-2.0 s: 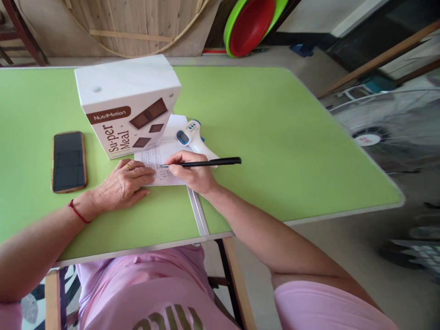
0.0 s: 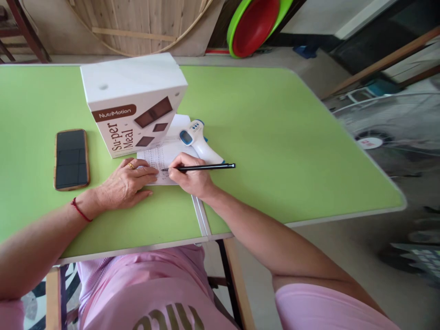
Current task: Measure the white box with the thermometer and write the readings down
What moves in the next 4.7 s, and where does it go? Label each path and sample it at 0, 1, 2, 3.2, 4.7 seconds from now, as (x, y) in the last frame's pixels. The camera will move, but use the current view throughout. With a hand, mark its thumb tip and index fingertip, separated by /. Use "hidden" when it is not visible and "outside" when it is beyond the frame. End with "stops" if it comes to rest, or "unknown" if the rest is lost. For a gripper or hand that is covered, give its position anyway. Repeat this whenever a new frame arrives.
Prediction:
black pen: (199, 167) (201, 166) (204, 163) (203, 163) (177, 175)
left hand: (152, 191)/(158, 179) (152, 191)/(158, 179) (152, 190)/(158, 179) (152, 191)/(157, 180) (130, 146)/(101, 111)
right hand: (166, 168)/(174, 173) (168, 168)/(175, 172) (174, 166)/(178, 170) (171, 166)/(177, 171) (157, 182)/(161, 159)

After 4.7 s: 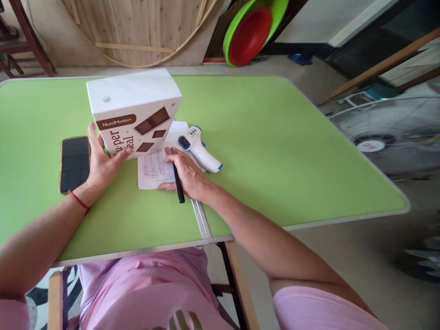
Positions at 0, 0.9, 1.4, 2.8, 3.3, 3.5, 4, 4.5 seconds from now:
white Super Meal box: (135, 113) (132, 106) hidden (134, 109) (134, 109) (134, 109) (140, 104) (155, 108)
white and blue infrared thermometer: (198, 149) (194, 166) (194, 172) (197, 146) (197, 147) (195, 146) (183, 156) (173, 157)
black pen: (177, 179) (175, 219) (178, 228) (199, 156) (153, 191) stops
stack of written paper sheets: (160, 162) (156, 189) (156, 197) (164, 201) stops
right hand: (157, 186)/(161, 163) (159, 230)/(157, 196) (164, 240)/(161, 206) (196, 150)/(196, 141) (178, 166)/(167, 154) (194, 154)/(197, 135) (176, 163)/(173, 163) (164, 161)/(165, 169)

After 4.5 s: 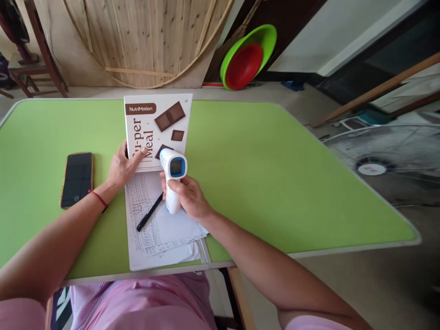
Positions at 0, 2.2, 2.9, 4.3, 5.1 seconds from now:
white and blue infrared thermometer: (173, 177) (204, 157) (207, 169) stops
black pen: (151, 212) (151, 212) (157, 206) (173, 173) (173, 172)
left hand: (147, 147)/(140, 148) (130, 146)/(112, 131) (211, 245)/(196, 242) (178, 213)/(165, 190) (176, 212)/(161, 186)
right hand: (165, 180)/(166, 187) (198, 167)/(204, 156) (166, 194)/(162, 198) (157, 170)/(160, 174) (157, 170)/(160, 174)

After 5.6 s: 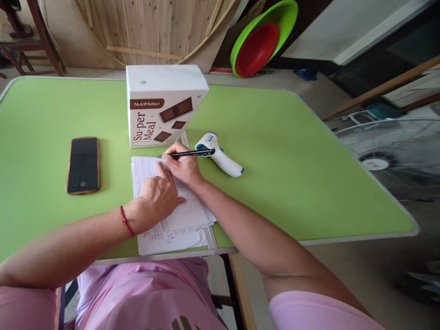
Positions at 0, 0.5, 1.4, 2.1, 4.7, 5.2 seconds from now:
white Super Meal box: (164, 105) (164, 105) (164, 105) (164, 105) hidden (176, 171)
black pen: (187, 153) (187, 153) (191, 152) (191, 152) (177, 162) hidden

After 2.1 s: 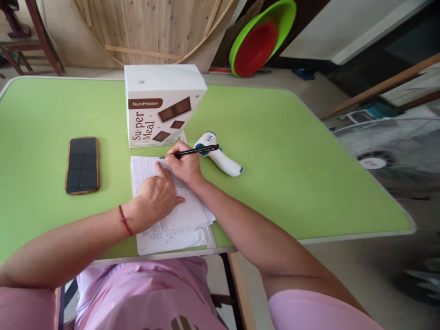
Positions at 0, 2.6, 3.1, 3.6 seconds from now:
white Super Meal box: (162, 105) hidden (176, 165) hidden
white and blue infrared thermometer: (217, 155) hidden hidden (227, 258)
black pen: (190, 151) (177, 162) hidden hidden

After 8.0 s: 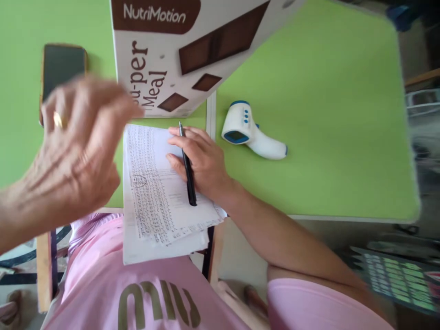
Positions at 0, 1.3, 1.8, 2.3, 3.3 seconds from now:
black pen: (188, 165) (227, 143) (208, 141) (207, 143) (214, 141)
left hand: (113, 166)/(144, 115) (150, 194)/(155, 155) stops
right hand: (167, 156)/(162, 147) (164, 134)/(169, 137) (161, 132)/(167, 139) (159, 133)/(166, 142) (163, 132)/(169, 140)

